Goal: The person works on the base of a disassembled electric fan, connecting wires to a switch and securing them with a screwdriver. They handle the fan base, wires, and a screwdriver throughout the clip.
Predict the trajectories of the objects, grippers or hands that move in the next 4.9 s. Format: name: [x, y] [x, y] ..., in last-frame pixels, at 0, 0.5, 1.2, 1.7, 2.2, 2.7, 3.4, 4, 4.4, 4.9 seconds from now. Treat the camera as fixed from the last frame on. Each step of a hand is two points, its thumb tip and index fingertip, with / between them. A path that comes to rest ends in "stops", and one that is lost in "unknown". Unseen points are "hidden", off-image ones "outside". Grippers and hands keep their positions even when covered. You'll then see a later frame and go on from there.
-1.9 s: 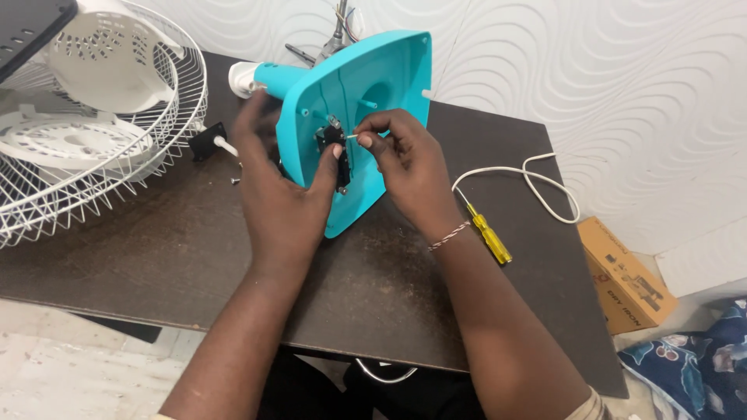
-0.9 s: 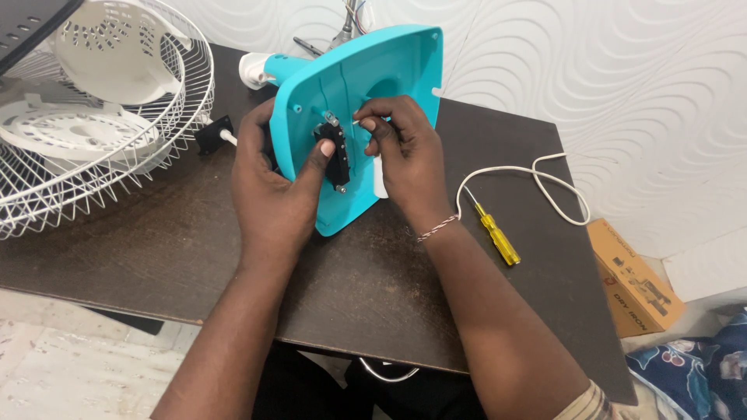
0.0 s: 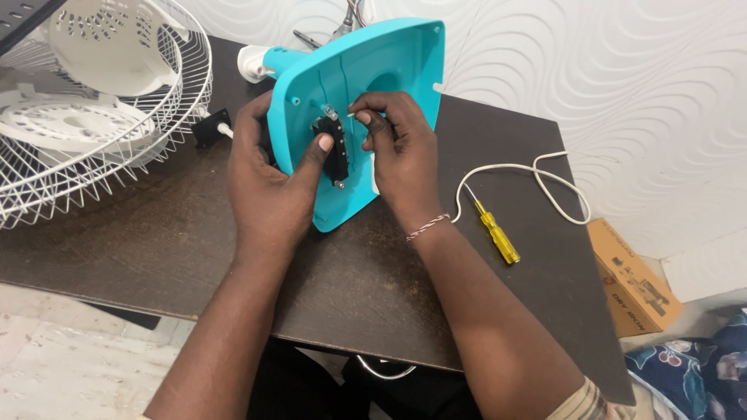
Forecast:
white capacitor with wire leads: [376, 175] [376, 173] [367, 170] [371, 202] [370, 206] [367, 205] [355, 193] stops
right hand: [362, 110]/[356, 107] [359, 112]/[354, 109] [356, 114]/[356, 108] [354, 134]/[363, 127] [349, 134]/[356, 135] [348, 129]/[353, 138] [345, 127]/[346, 102] [338, 138]/[332, 117] [339, 139]/[338, 120] [347, 136]/[342, 109]

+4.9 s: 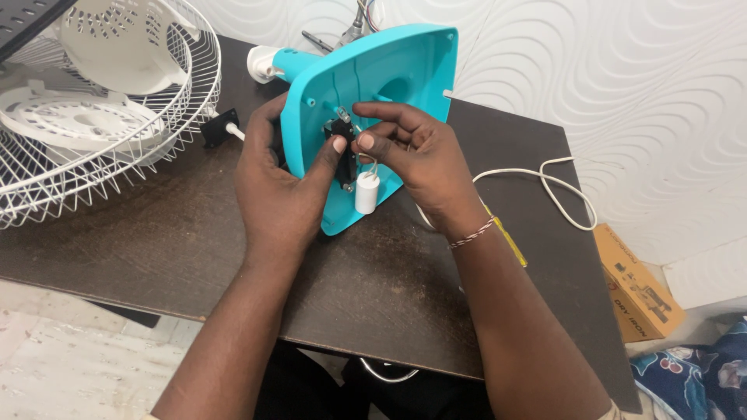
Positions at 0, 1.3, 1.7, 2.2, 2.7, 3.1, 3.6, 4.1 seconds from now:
right hand: [361, 138]/[356, 111] [356, 140]/[350, 117] [355, 139]/[346, 121] [352, 141]/[357, 126] [365, 137]/[357, 124] [380, 142]/[363, 122] [373, 155]/[367, 153] [373, 147]/[372, 139]

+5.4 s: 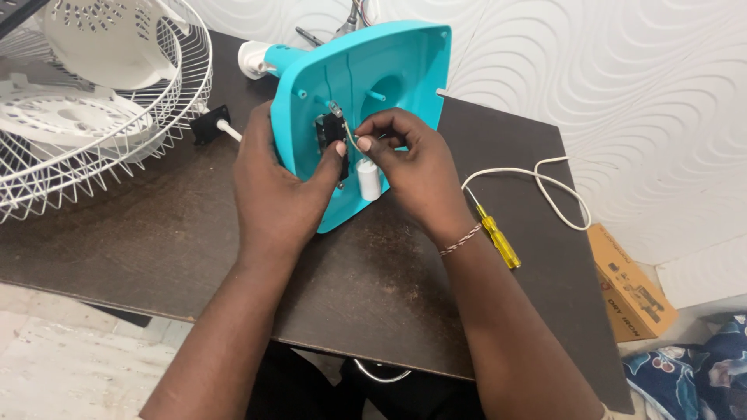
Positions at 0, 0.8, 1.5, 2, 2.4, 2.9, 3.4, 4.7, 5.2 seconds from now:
left hand: [339, 148]/[299, 107] [339, 148]/[299, 107] [358, 140]/[369, 106] [374, 150]/[361, 128] [356, 141]/[350, 134] [337, 146]/[332, 111] [337, 148]/[334, 117] [357, 147]/[343, 145] [339, 152]/[335, 155]
right hand: [359, 144]/[361, 136] [349, 142]/[349, 127] [380, 142]/[375, 134] [372, 149]/[372, 139] [361, 150]/[361, 143] [361, 140]/[363, 130] [357, 139]/[355, 127] [361, 142]/[360, 135] [361, 144]/[359, 138]

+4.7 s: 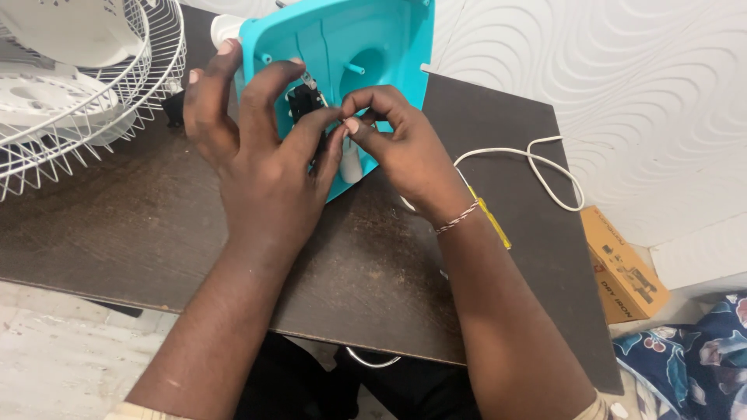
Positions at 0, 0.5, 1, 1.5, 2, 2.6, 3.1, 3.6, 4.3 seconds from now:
left hand: [340, 133]/[324, 130] [321, 138]/[317, 141] [330, 135]/[315, 146] [315, 132]/[313, 127] [300, 129]/[307, 111] [302, 126]/[309, 108] [299, 127]/[306, 110] [300, 127]/[308, 111] [305, 131]/[313, 116]
right hand: [345, 127]/[344, 119] [345, 129]/[343, 123] [343, 127]/[341, 124] [343, 121]/[346, 112] [336, 118]/[333, 108] stops

